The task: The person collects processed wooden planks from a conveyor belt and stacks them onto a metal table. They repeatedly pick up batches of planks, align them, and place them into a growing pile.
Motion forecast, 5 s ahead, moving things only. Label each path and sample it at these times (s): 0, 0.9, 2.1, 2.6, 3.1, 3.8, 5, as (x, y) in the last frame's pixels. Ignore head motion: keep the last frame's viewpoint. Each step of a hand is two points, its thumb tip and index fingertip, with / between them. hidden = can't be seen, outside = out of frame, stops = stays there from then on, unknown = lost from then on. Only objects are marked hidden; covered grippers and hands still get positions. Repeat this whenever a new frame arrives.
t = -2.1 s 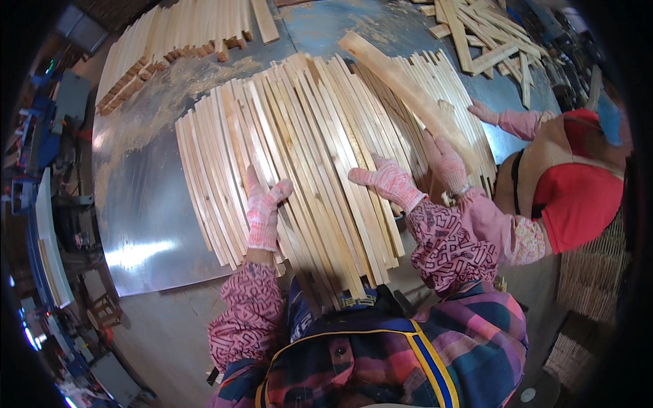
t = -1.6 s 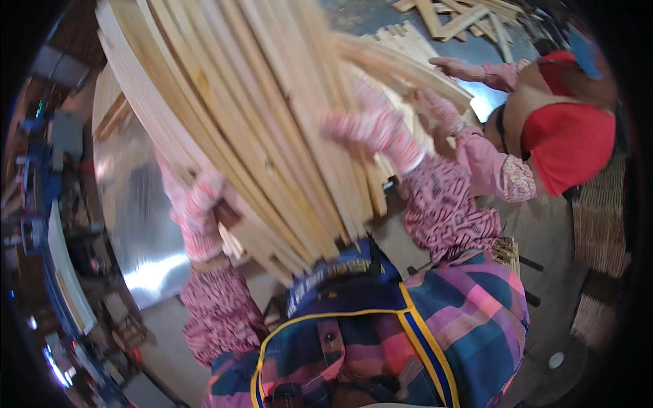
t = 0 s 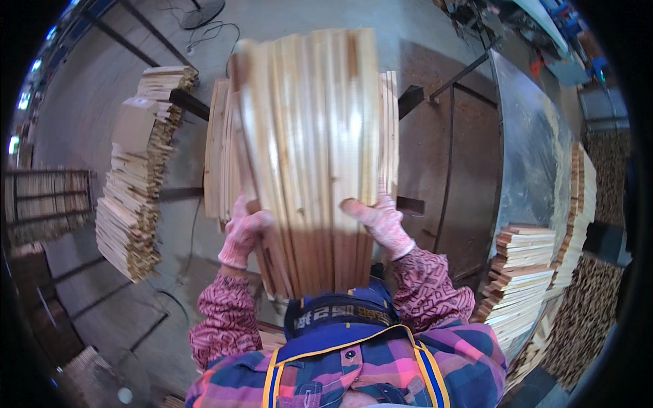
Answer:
bundle of pale wooden slats: (308, 168) (296, 154) (303, 154) (281, 153) (308, 143) (289, 146) (289, 146)
bundle of pale wooden slats: hidden hidden hidden hidden hidden (521, 309) (527, 290)
left hand: (271, 216)/(261, 192) (282, 155)/(263, 148) (280, 173)/(257, 154) (224, 167)/(201, 157) (219, 167)/(206, 163) (485, 244)/(497, 219) (524, 279)/(521, 261)
right hand: (349, 207)/(370, 170) (284, 166)/(299, 137) (320, 176)/(328, 153) (321, 177)/(327, 153) (306, 173)/(310, 156) (504, 325)/(512, 323) (511, 332)/(504, 325)

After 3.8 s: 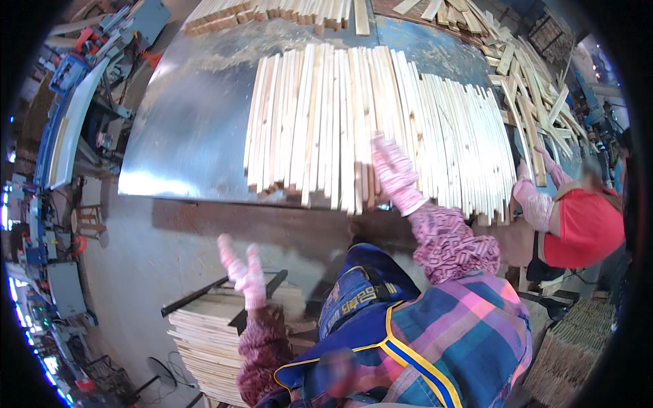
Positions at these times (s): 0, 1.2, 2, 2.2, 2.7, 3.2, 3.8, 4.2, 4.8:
bundle of pale wooden slats: (352, 128) (335, 120) (121, 170) (104, 204) (85, 226) (94, 164) (103, 162) (90, 162) (70, 165)
small bunch of wooden slats: hidden hidden (44, 168) (44, 168) (44, 168) (44, 168) (50, 168) (42, 182) (23, 180)
left hand: (248, 249)/(219, 240) (311, 124)/(299, 119) (103, 238)/(100, 229) (91, 262)/(90, 258) (70, 266)/(71, 263) (56, 199)/(61, 190) (58, 174)/(59, 175) (50, 187)/(51, 190) (40, 183)/(40, 175)
right hand: (376, 159)/(376, 140) (406, 110)/(398, 118) (125, 131)/(128, 136) (90, 169)/(95, 170) (67, 192)/(70, 191) (65, 151)/(71, 151) (72, 152)/(78, 149) (61, 166)/(66, 160) (58, 183)/(61, 182)

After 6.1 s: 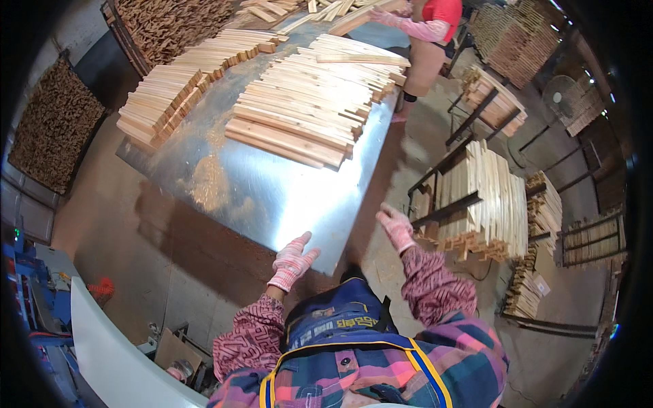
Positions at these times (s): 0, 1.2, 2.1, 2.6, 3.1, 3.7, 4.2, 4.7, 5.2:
bundle of pale wooden slats: (296, 120) (292, 110) (290, 152) (257, 166) (154, 303) (142, 348) (145, 359) (144, 365) (148, 371)
left hand: (316, 250)/(305, 235) (259, 155)/(242, 162) (289, 173)/(267, 180) (234, 198)/(212, 214) (168, 313)/(157, 326) (187, 341)/(171, 352) (180, 335)/(165, 338) (196, 340)/(170, 332) outside
right hand: (379, 215)/(384, 205) (323, 96)/(321, 93) (332, 111)/(321, 123) (252, 113)/(246, 129) (156, 258)/(158, 258) (143, 297)/(140, 270) (138, 313)/(124, 284) (143, 306)/(126, 284) (154, 343)/(163, 319)

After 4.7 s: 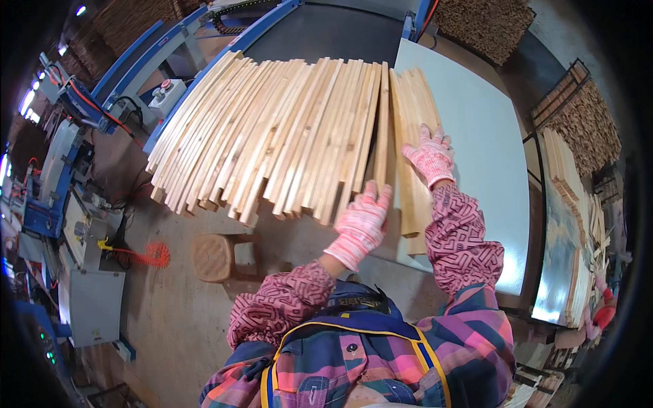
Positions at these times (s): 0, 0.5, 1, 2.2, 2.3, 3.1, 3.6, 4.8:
bundle of pale wooden slats: (321, 138) (305, 138) (308, 138) (365, 51) (365, 51) hidden hidden hidden
small bunch of wooden slats: (418, 153) (414, 145) (414, 145) (405, 157) (406, 161) (366, 108) stops
left hand: (373, 224)/(382, 188) (240, 220)/(243, 195) (179, 100)/(172, 82) (260, 203)/(260, 176) (296, 248)/(305, 227) (464, 356)/(460, 351) (501, 360)/(498, 359) (563, 301)/(559, 297)
right hand: (401, 146)/(421, 123) (356, 157)/(384, 171) (358, 166)/(393, 162) (387, 200)/(424, 185) (392, 223)/(428, 203) (465, 344)/(461, 343) (453, 395)/(449, 395) (579, 321)/(579, 321)

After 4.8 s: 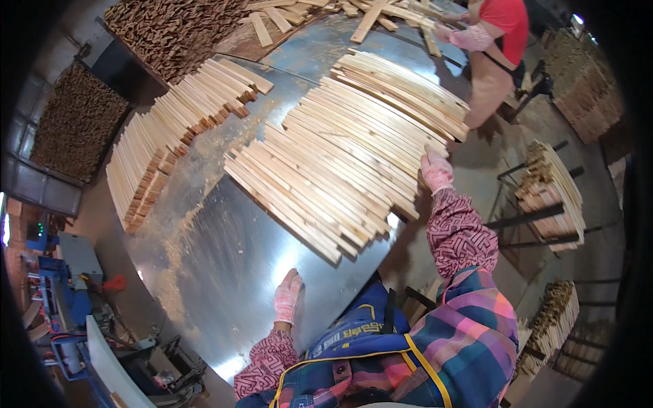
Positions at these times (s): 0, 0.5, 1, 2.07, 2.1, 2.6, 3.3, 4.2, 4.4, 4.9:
small bunch of wooden slats: (131, 401) (131, 401) (131, 401) (131, 401) (131, 401) (131, 401) (131, 401) (131, 401) (195, 347) (182, 352)
wide bundle of pale wooden slats: (337, 163) (331, 170) (329, 171) (313, 214) (311, 222) (271, 309) (246, 321) (275, 330) (269, 350) (249, 357)
left hand: (299, 278)/(296, 271) (297, 238)/(284, 240) (299, 238)/(285, 234) (231, 232)/(244, 224) (229, 237)/(242, 227) (229, 310)/(243, 302) (217, 350)/(217, 340) (196, 370)/(192, 369) outside outside
right hand: (424, 157)/(427, 148) (390, 113)/(403, 112) (386, 119)/(401, 107) (385, 169)/(382, 168) (386, 178)/(383, 177) (371, 283)/(365, 273) (329, 265)/(310, 256) (317, 257)/(307, 250) (313, 266)/(302, 263) (292, 287)/(279, 282)

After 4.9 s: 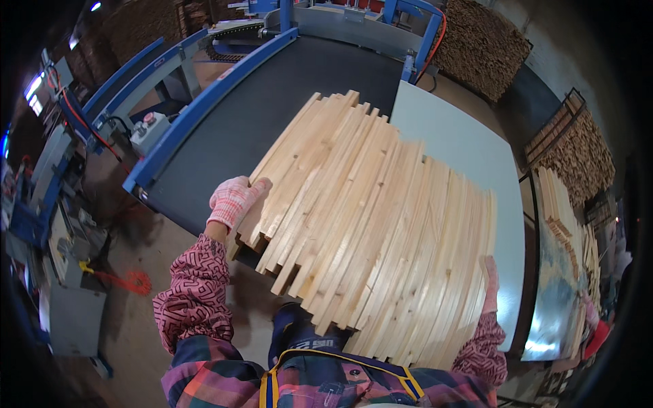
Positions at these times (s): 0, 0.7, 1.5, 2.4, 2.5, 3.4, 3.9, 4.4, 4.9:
small bunch of wooden slats: (291, 163) (272, 166) (272, 166) hidden hidden hidden hidden hidden hidden
wide bundle of pale wooden slats: (383, 235) (490, 286) (372, 91) stops
single wooden slat: hidden (505, 295) (521, 309) (503, 291) (502, 291) (519, 380) (563, 370) (574, 343) (553, 324)
single wooden slat: hidden (509, 295) (528, 310) (508, 293) (506, 293) (520, 384) (565, 373) (574, 346) (571, 334)
left hand: (267, 183)/(248, 192) (517, 326)/(519, 303) (352, 280)/(332, 259) (211, 158)/(200, 146) (219, 160)/(207, 146) (507, 394)/(512, 378) (565, 379)/(555, 377) (578, 349)/(570, 346) (557, 317)/(553, 318)
right hand: (491, 258)/(472, 252) (518, 266)/(517, 258) (530, 294)/(529, 297) (493, 316)/(491, 321) (490, 313)/(490, 319) (497, 407)/(499, 400) (549, 387)/(546, 386) (569, 359)/(566, 357) (568, 339)/(568, 337)

